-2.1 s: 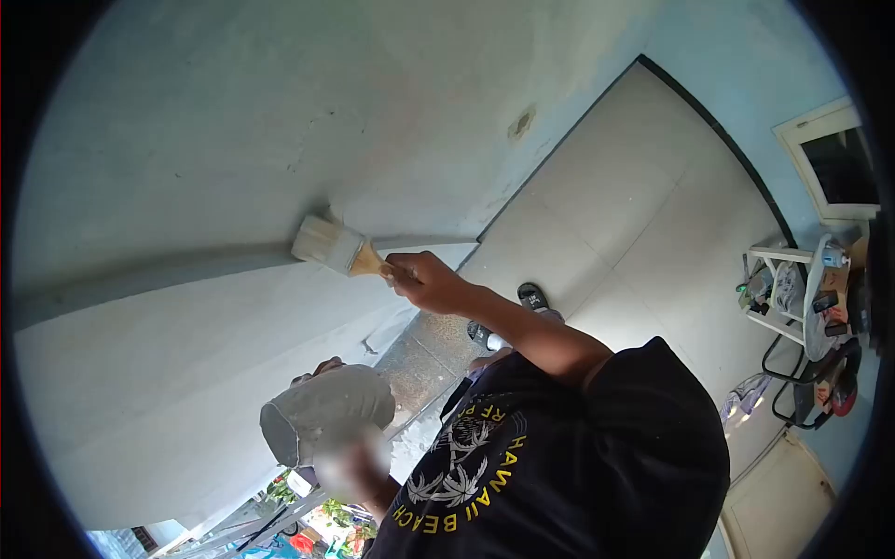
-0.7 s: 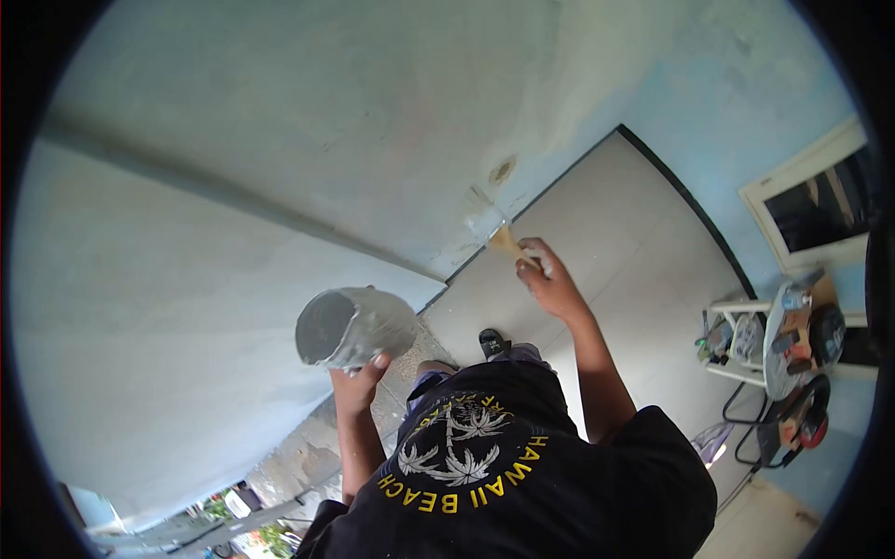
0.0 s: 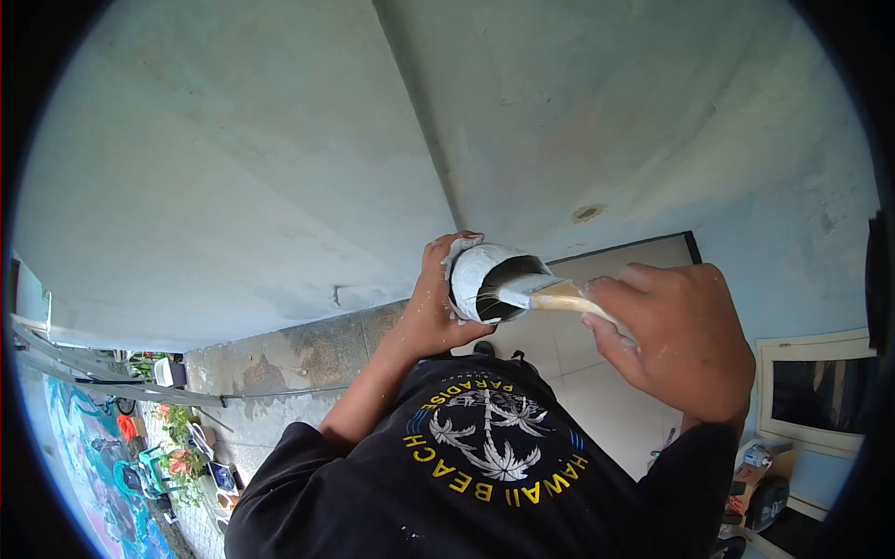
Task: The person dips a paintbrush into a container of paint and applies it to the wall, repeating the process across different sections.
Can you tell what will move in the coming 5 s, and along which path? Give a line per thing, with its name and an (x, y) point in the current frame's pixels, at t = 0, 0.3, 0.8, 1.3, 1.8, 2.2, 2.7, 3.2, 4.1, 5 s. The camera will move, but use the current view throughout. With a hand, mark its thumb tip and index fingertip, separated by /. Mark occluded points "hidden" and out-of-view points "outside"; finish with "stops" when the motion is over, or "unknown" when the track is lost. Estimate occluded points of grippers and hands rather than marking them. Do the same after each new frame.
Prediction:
wooden paintbrush with orange tip: (543, 296) (517, 275) (535, 263) (582, 254) (662, 286) (612, 282) (589, 240) (580, 245) (577, 253) (588, 244)
gray paint-covered container: (496, 282) (501, 283) (510, 265) (475, 239) (485, 240) (517, 269) (552, 271) (560, 268) (578, 270) (596, 254)
left hand: (495, 322)/(475, 239) (511, 325)/(486, 243) (519, 304)/(488, 223) (513, 274)/(478, 210) (507, 277)/(479, 226) (541, 296)/(512, 246) (569, 298)/(554, 272) (581, 291)/(558, 269) (593, 293)/(577, 274) (609, 276)/(594, 254)
right hand: (608, 321)/(617, 301) (573, 308)/(572, 288) (580, 297)/(589, 278) (635, 314)/(643, 286) (668, 317)/(671, 307) (615, 299)/(610, 295) (594, 248)/(589, 250) (585, 252)/(583, 254) (580, 256)/(577, 261) (591, 250)/(588, 256)

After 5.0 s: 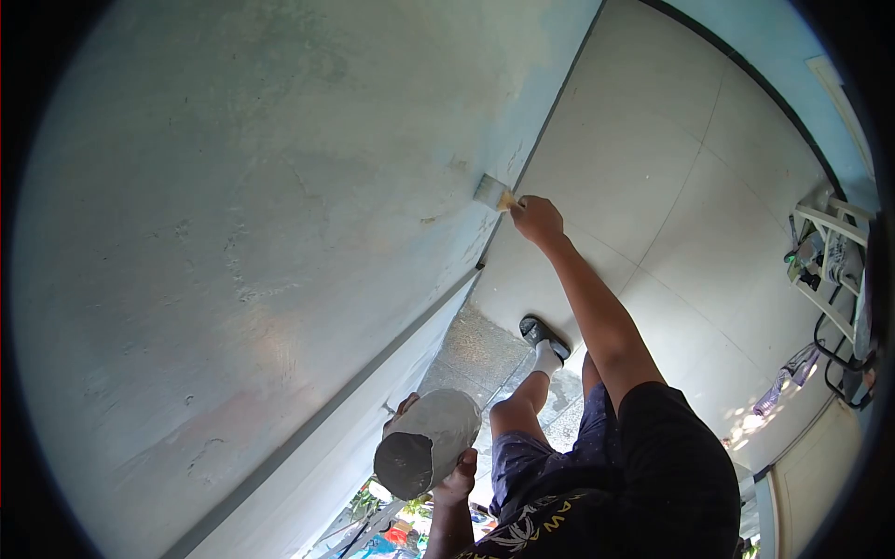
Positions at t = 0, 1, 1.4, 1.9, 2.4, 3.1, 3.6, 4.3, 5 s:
wooden paintbrush with orange tip: (503, 200) (463, 139) (495, 182) (423, 267) (487, 227) (493, 234) (462, 232) (494, 208) (498, 217)
gray paint-covered container: (427, 443) (417, 442) (408, 439) (412, 444) (421, 453) (430, 458) (434, 461) (417, 461) (408, 467)
left hand: (472, 454)/(436, 419) (463, 453)/(413, 416) (455, 450)/(397, 411) (457, 451)/(393, 412) (465, 462)/(406, 428) (476, 466)/(415, 432) (480, 470)/(418, 434) (462, 467)/(399, 434) (451, 470)/(391, 440)
right hand: (512, 206)/(520, 208) (491, 161)/(501, 172) (505, 192)/(512, 194) (444, 285)/(452, 283) (495, 233)/(504, 239) (497, 243)/(504, 245) (475, 243)/(473, 246) (503, 216)/(510, 226) (507, 225)/(514, 235)

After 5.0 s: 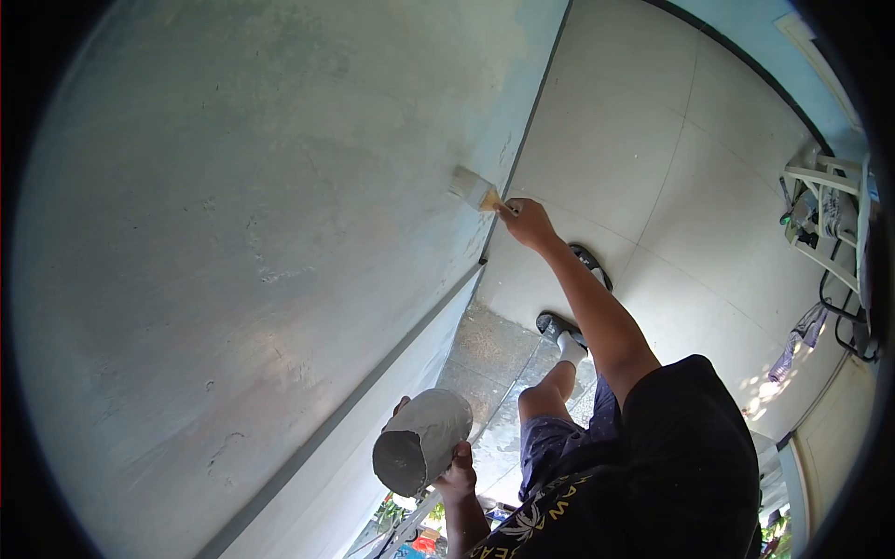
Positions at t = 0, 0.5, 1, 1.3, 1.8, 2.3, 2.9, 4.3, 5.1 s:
wooden paintbrush with orange tip: (488, 200) (489, 204) (493, 204) (494, 205) (487, 200) (521, 220) (422, 247) (361, 226) (380, 158)
gray paint-covered container: (422, 442) (426, 448) (429, 446) (434, 445) (444, 442) (447, 449) (445, 445) (441, 493) outside
left hand: (465, 440)/(405, 417) (471, 450)/(407, 425) (468, 448)/(408, 424) (473, 448)/(412, 424) (485, 445)/(428, 418) (487, 449)/(426, 425) (487, 449)/(429, 421) (489, 501)/(419, 467) outside/(410, 558)
right hand: (497, 206)/(506, 215) (498, 211)/(506, 222) (502, 210)/(509, 217) (503, 211)/(509, 216) (498, 206)/(507, 215) (531, 226)/(540, 239) (440, 262)/(443, 262) (396, 249)/(424, 272) (421, 170)/(457, 188)

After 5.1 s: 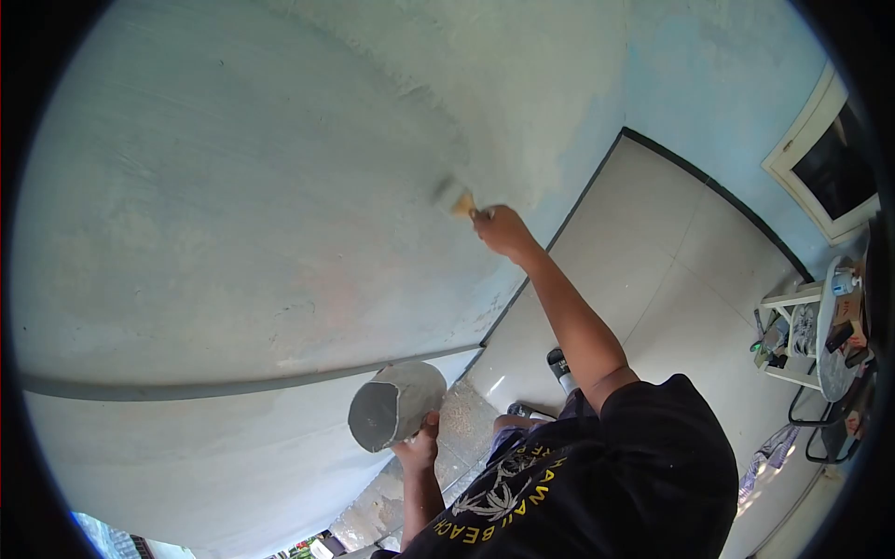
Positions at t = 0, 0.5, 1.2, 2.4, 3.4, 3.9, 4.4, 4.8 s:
wooden paintbrush with orange tip: (461, 204) (491, 247) (455, 234) (429, 192) (462, 186) (492, 193) (473, 63) (495, 193)
gray paint-covered container: (397, 405) (366, 410) (363, 408) (344, 412) (357, 399) (346, 403) (366, 375) (353, 378)
left hand: (434, 410)/(391, 386) (399, 415)/(357, 398) (398, 414)/(357, 391) (371, 417)/(335, 399) (388, 407)/(346, 383) (374, 409)/(331, 392) (394, 387)/(352, 363) (387, 391)/(341, 364)
right hand: (473, 211)/(482, 225) (491, 257)/(501, 264) (461, 243)/(469, 257) (445, 199)/(453, 229) (474, 185)/(499, 208) (499, 200)/(507, 224) (483, 79)/(493, 115) (501, 204)/(506, 225)

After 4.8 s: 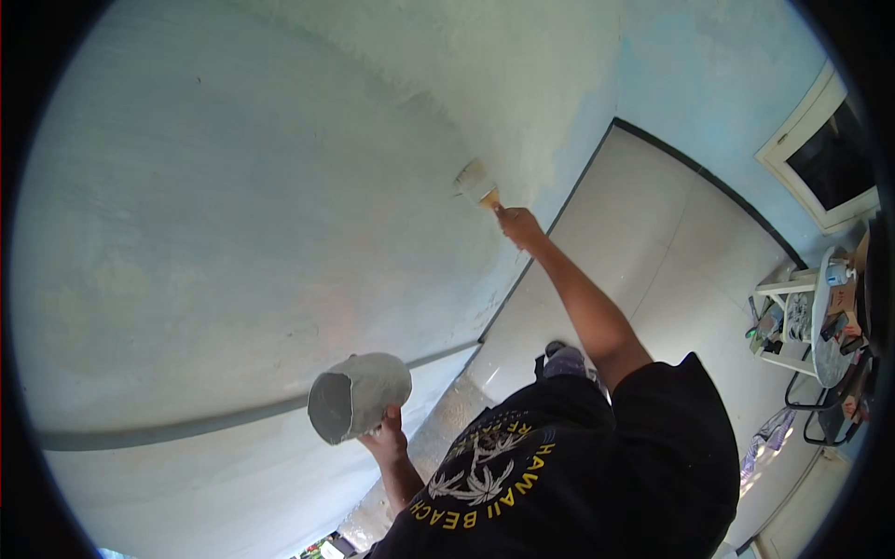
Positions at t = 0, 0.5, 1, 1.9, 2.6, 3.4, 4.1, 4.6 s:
wooden paintbrush with orange tip: (488, 197) (443, 132) (499, 210) (469, 196) (394, 102) (459, 150) (523, 257) (391, 30)
gray paint-covered container: (359, 397) (363, 400) (354, 402) (349, 399) (355, 399) (349, 417) (345, 418) (351, 414)
left hand: (395, 408)/(346, 383) (395, 411)/(354, 385) (382, 411)/(340, 391) (381, 406)/(335, 380) (385, 411)/(345, 381) (378, 426)/(334, 401) (373, 424)/(329, 398) (383, 424)/(337, 394)
right hand: (494, 209)/(500, 228) (462, 146)/(485, 170) (503, 213)/(512, 237) (476, 207)/(484, 231) (417, 117)/(431, 156) (469, 154)/(485, 178) (518, 244)/(532, 262) (415, 45)/(439, 88)

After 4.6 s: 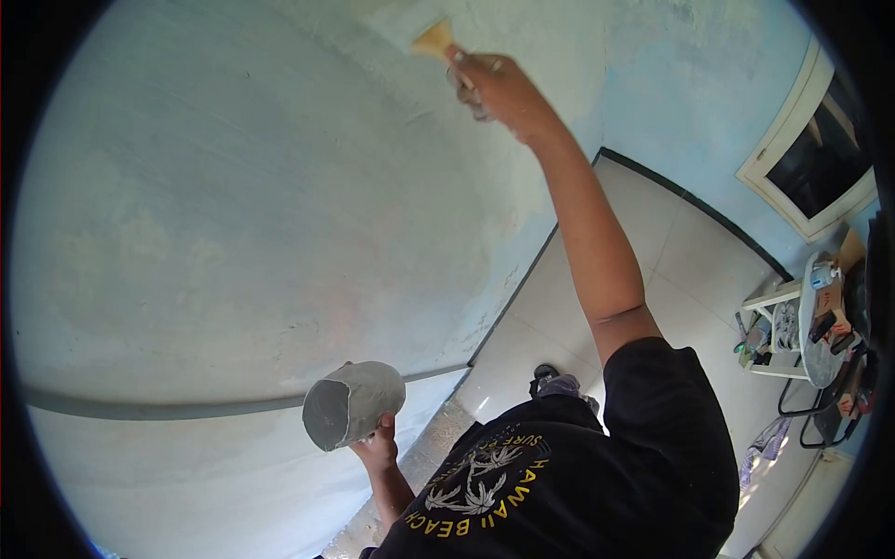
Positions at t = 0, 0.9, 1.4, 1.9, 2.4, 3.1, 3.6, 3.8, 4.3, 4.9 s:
wooden paintbrush with orange tip: (431, 38) (418, 1) (591, 339) (620, 365) (558, 546) hidden hidden hidden hidden hidden
gray paint-covered container: (354, 405) (366, 404) (368, 422) (438, 497) outside outside outside outside outside outside
left hand: (388, 414)/(339, 387) (400, 414)/(352, 387) (402, 426)/(361, 407) (475, 501)/(438, 485) outside outside outside outside outside outside
right hand: (450, 52)/(464, 90) (438, 31)/(449, 71) (590, 342)/(592, 354) (624, 374)/(628, 371) (617, 550)/(601, 531) unknown

